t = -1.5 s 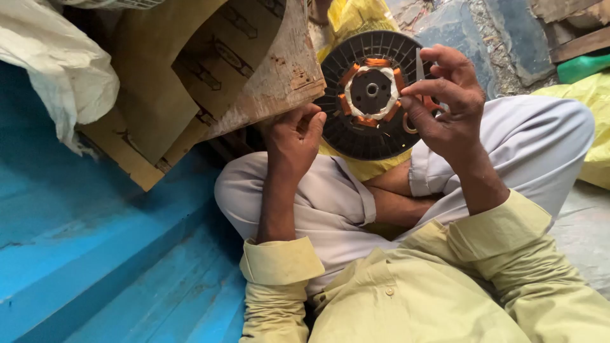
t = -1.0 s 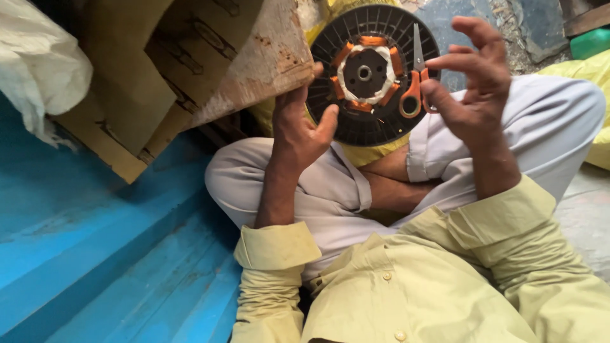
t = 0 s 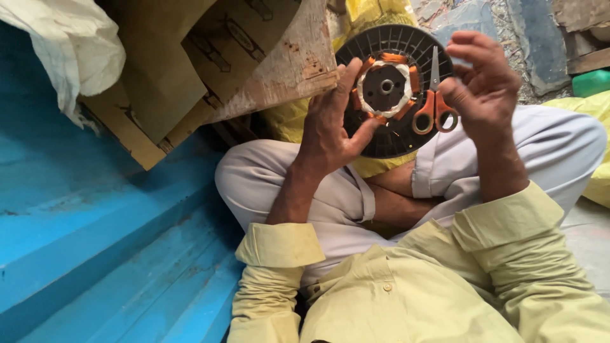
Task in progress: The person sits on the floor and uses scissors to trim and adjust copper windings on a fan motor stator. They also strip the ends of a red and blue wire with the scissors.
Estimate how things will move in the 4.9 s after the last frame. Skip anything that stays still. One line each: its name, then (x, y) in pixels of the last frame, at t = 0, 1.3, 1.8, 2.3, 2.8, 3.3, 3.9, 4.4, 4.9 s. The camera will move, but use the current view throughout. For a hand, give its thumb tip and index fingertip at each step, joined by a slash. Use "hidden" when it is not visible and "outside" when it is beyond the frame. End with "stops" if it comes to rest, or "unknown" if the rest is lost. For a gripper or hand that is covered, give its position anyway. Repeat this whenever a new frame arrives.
fan motor stator with copper windings: (385, 89) (390, 87) (386, 82) (389, 85) (388, 82) (391, 79) stops
left hand: (376, 122)/(354, 63) (393, 54)/(398, 47) (372, 49)/(385, 33) (372, 49)/(381, 43) (378, 55)/(377, 36) (360, 80)/(359, 58) (364, 82)/(361, 57) (361, 89)/(358, 55) (363, 85)/(358, 52)
right hand: (444, 85)/(452, 52) (439, 59)/(424, 53) (414, 79)/(420, 54) (397, 58)/(398, 46) (457, 90)/(462, 78) (419, 99)/(422, 90) (416, 89)/(419, 83) (418, 92)/(423, 86) (414, 100)/(421, 90)

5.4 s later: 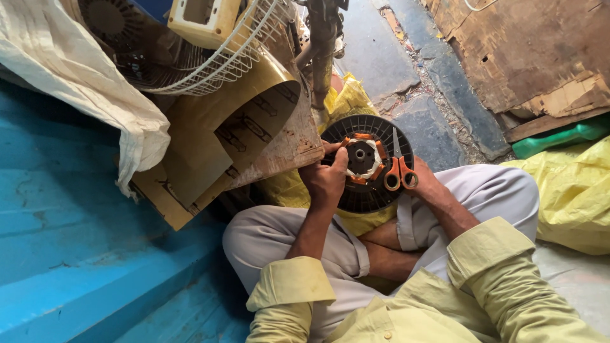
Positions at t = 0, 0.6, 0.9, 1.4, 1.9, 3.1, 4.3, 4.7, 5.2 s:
left hand: (343, 150)/(338, 146) (345, 143)/(342, 146) (350, 153)/(340, 144) (343, 166)/(335, 144) (356, 183)/(337, 142) (361, 175)/(357, 166) (365, 180)/(361, 177) (367, 179)/(366, 173) (351, 174)/(357, 170)
right hand: (388, 176)/(389, 170) (387, 176)/(389, 171) (388, 177)/(388, 169) (391, 171)/(393, 166) (390, 177)/(391, 168) (387, 170)/(388, 164) (437, 142)/(445, 148) (368, 183)/(370, 176) (385, 173)/(387, 172)

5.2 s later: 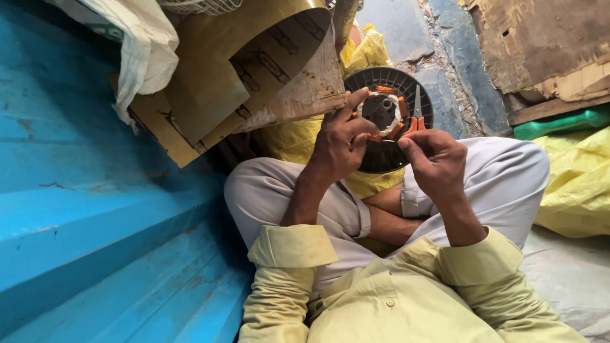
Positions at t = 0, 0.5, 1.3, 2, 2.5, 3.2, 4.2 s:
left hand: (367, 137)/(374, 133) (386, 140)/(386, 134) (353, 135)/(360, 126) (356, 110)/(356, 93) (356, 106)/(357, 92) (356, 107)/(358, 93) (349, 116)/(356, 98)
right hand: (403, 140)/(405, 138) (390, 142)/(390, 142) (449, 108)/(450, 103) (420, 125)/(415, 111) (399, 138)/(403, 116) (406, 109)/(408, 89) (409, 110)/(408, 92)

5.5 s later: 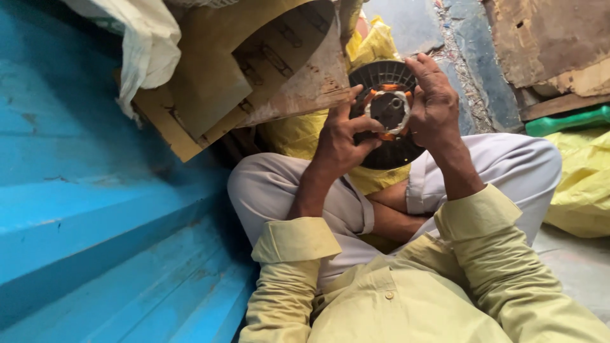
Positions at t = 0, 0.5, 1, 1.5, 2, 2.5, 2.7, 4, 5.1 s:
left hand: (379, 146)/(380, 129) (380, 146)/(380, 130) (338, 120)/(337, 106) (335, 122)/(329, 114) (338, 121)/(331, 110) (328, 128)/(322, 118) (329, 135)/(326, 134) (314, 107)/(302, 82) (360, 136)/(354, 127)
right hand: (423, 91)/(412, 61) (448, 98)/(449, 84) (427, 102)/(429, 92) (416, 126)/(425, 127) (403, 170)/(397, 159) (396, 182)/(396, 179) (396, 197)/(397, 195) (436, 206)/(439, 196) (423, 126)/(421, 117)

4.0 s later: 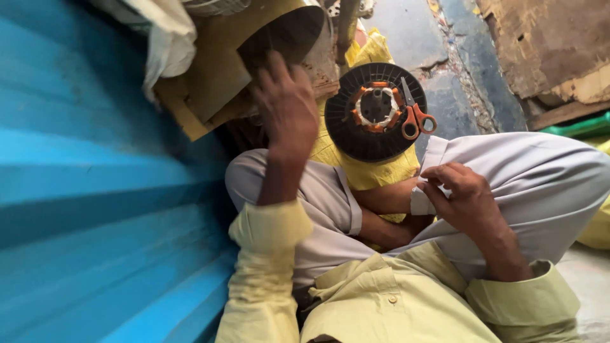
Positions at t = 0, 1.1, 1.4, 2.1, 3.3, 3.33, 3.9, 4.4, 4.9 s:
orange-handled scissors: (413, 111) (413, 111) (413, 111) (413, 111) (413, 111) (413, 111) (423, 79) (419, 67) (415, 44)
left hand: (306, 92)/(295, 70) (352, 124)/(347, 116) (352, 114)/(350, 104) (348, 106)/(350, 100) stops
right hand: (422, 183)/(424, 174) (406, 108)/(404, 100) (422, 95)/(424, 86) (414, 98)/(413, 86) (418, 124)/(430, 82) (417, 126)/(430, 82) (426, 98)/(430, 79) (424, 101)/(429, 86) (407, 117)/(413, 99)

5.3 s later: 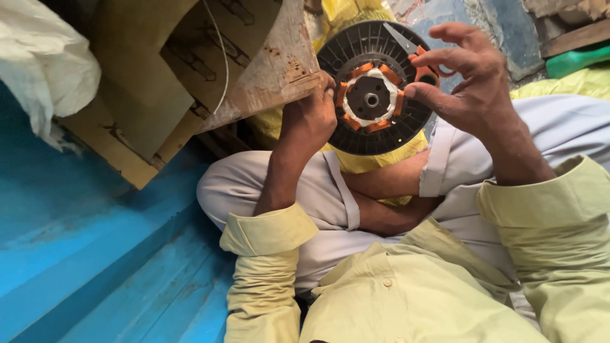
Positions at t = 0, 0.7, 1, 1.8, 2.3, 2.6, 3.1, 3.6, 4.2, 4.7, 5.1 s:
left hand: (331, 90)/(331, 85) (350, 87)/(332, 90) (349, 79)/(334, 89) (367, 70)/(366, 50) (362, 74)/(372, 56) (360, 76)/(375, 60) (359, 70)/(369, 48) (315, 97)/(331, 71) (321, 97)/(325, 92) stops
right hand: (408, 94)/(419, 61) (413, 78)/(421, 55) (414, 77)/(418, 53) (408, 74)/(403, 56) (405, 72)/(400, 58) (404, 72)/(400, 56) (404, 73)/(404, 51) (406, 76)/(403, 63) (403, 79)/(400, 67) stops

